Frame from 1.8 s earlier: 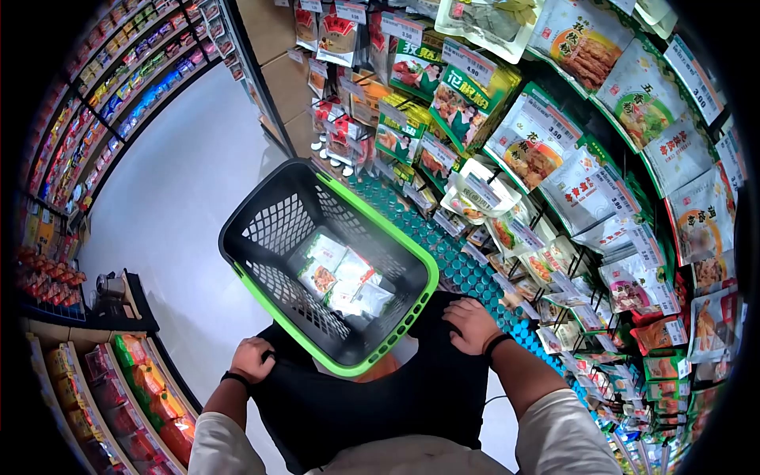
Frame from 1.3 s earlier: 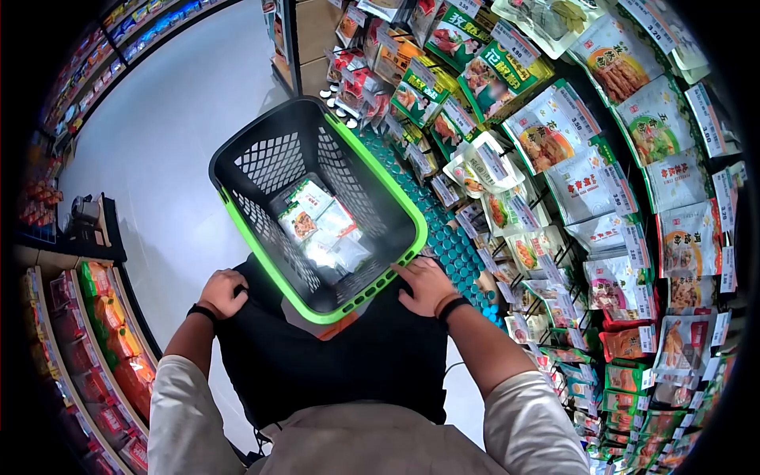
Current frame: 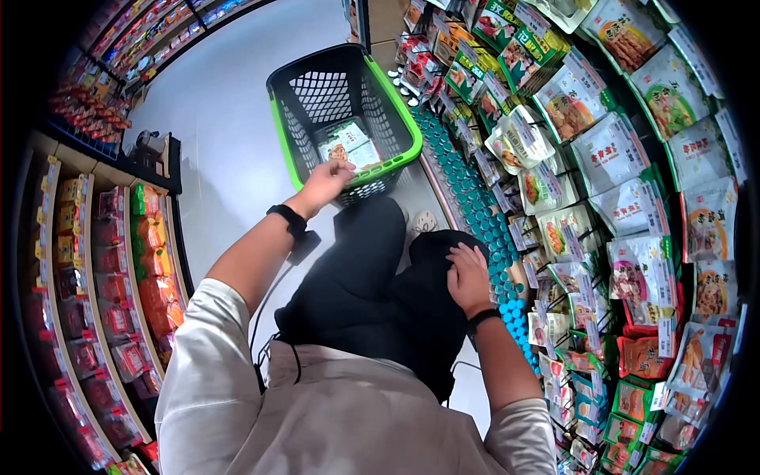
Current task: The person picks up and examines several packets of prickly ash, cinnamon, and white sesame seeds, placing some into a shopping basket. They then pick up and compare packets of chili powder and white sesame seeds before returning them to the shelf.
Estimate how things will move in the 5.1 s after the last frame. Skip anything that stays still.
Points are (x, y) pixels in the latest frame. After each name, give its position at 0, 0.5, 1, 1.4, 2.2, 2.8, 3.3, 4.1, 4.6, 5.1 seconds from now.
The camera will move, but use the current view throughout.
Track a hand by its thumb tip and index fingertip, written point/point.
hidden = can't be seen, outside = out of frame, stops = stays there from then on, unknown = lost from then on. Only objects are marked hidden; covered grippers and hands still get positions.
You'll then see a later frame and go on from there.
red-topped white seasoning packet: hidden hidden hidden (370, 162) (431, 210) (556, 376) (553, 348) (500, 300) (504, 303) (528, 352)
green-and-white cumin powder packet: hidden hidden hidden (354, 157) (346, 108) (535, 248) (566, 268) (470, 246) (455, 271) (494, 301)
green-and-white chili powder packet: (383, 204) (383, 204) (369, 191) (362, 169) (337, 231) (512, 323) (475, 346) (431, 246) (447, 276) (475, 289)
left hand: (350, 173)/(353, 170) (350, 129)/(342, 138) (367, 184)/(359, 187) (355, 167)/(346, 171) (320, 183)/(340, 174) (500, 294)/(510, 270) (528, 321)/(541, 310) (419, 285)/(436, 264) (427, 296)/(446, 265) (452, 295)/(480, 273)
right hand: (455, 268)/(450, 259) (468, 247)/(463, 243) (464, 247)/(465, 251) (464, 265)/(462, 257) (453, 298)/(455, 273) (531, 394)/(561, 393) (524, 369)/(571, 366) (493, 315)/(498, 306) (493, 321)/(498, 311) (523, 361)/(533, 357)

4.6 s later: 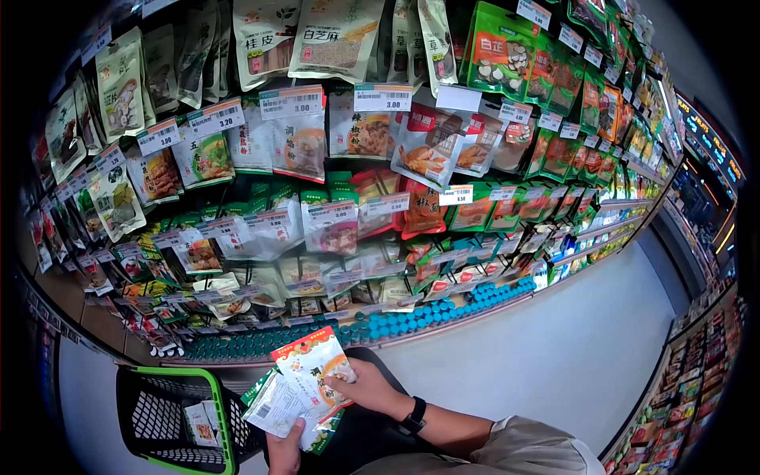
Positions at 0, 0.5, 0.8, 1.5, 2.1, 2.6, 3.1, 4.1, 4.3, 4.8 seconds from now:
red-topped white seasoning packet: (316, 369) (372, 348) (327, 336) (312, 361) (319, 347) (319, 213) (297, 170) (287, 118) (293, 126) (299, 130)
green-and-white cumin powder packet: (289, 398) (314, 376) (299, 368) (273, 400) (311, 375) (335, 265) (298, 211) hidden hidden (293, 209)
green-and-white chili powder packet: (283, 408) (295, 392) (285, 382) (256, 418) (279, 400) (288, 286) (260, 225) (264, 188) (261, 188) (259, 231)
left hand: (302, 423)/(284, 402) (298, 408)/(290, 382) (281, 385)/(279, 372) (250, 424)/(243, 403) (278, 402)/(275, 382) (283, 285)/(286, 268) (257, 218)/(258, 215) (255, 174)/(263, 170) (251, 173)/(260, 170) (254, 221)/(260, 215)
right hand: (327, 381)/(325, 373) (378, 353)/(380, 341) (330, 340)/(331, 339) (324, 352)/(312, 354) (331, 355)/(324, 350) (344, 216)/(328, 225) (315, 148)/(328, 113) (309, 144)/(298, 117) (305, 145)/(300, 127) (294, 211)/(304, 167)

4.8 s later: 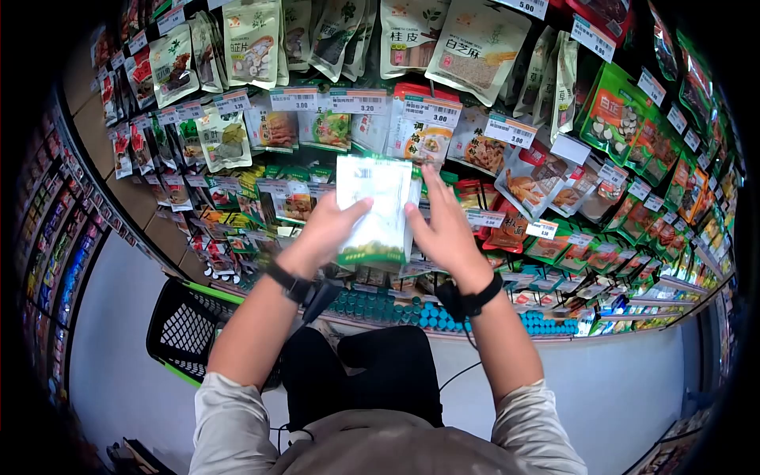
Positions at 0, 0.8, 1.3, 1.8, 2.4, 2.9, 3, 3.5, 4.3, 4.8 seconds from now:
green-and-white cumin powder packet: (410, 202) (364, 336) (348, 322) (367, 187) (387, 178) (372, 161) (372, 159) (354, 144) (362, 122) (375, 144)
green-and-white chili powder packet: (374, 210) (297, 369) (331, 363) (340, 238) (339, 137) (326, 102) (316, 97) (295, 93) (330, 182) (329, 162)
left hand: (373, 202)/(377, 196) (286, 366)/(288, 355) (327, 360)/(330, 346) (332, 244)/(336, 216) (315, 112)/(337, 107) (295, 90)/(321, 82) (286, 86)/(313, 77) (261, 86)/(288, 71) (322, 165)/(326, 156) (325, 144)/(332, 142)
right hand: (413, 206)/(430, 169) (375, 341)/(404, 305) (363, 341)/(373, 304) (380, 206)/(374, 183) (389, 156)/(382, 135) (392, 149)/(384, 128) (390, 148)/(381, 123) (377, 140)/(380, 104) (371, 134)/(370, 109) (375, 131)/(375, 116)

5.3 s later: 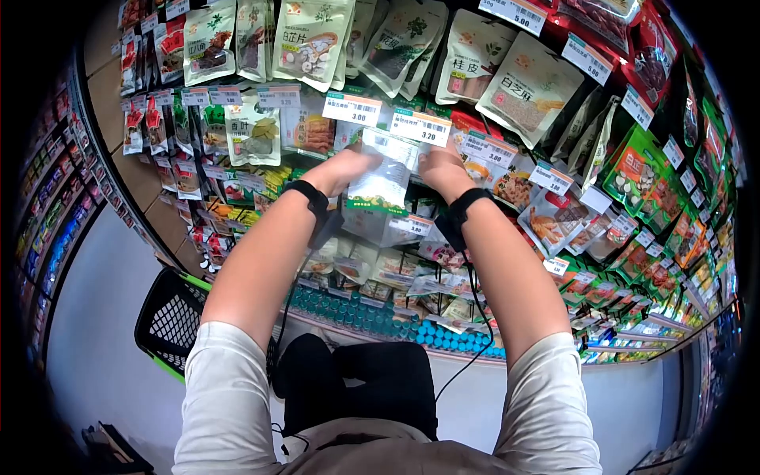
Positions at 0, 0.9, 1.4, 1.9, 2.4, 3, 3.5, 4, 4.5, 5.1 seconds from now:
green-and-white chili powder packet: (384, 173) (351, 336) (348, 323) (386, 322) (442, 342) (523, 255) (523, 209) (511, 192) (507, 185) (507, 185)
left hand: (382, 157)/(381, 159) (328, 339)/(337, 332) (313, 357)/(325, 340) (369, 347)/(357, 312) (428, 342)/(432, 329) (525, 237)/(522, 232) (526, 169)/(519, 162) (510, 152)/(492, 140) (469, 275)/(478, 267) (247, 350)/(251, 346)
right hand: (426, 159)/(425, 136) (376, 343)/(374, 337) (382, 337)/(379, 338) (400, 326)/(425, 300) (447, 348)/(449, 336) (548, 229)/(537, 229) (556, 197)/(551, 185) (536, 181)/(536, 174) (505, 302)/(524, 279) (329, 364)/(319, 356)

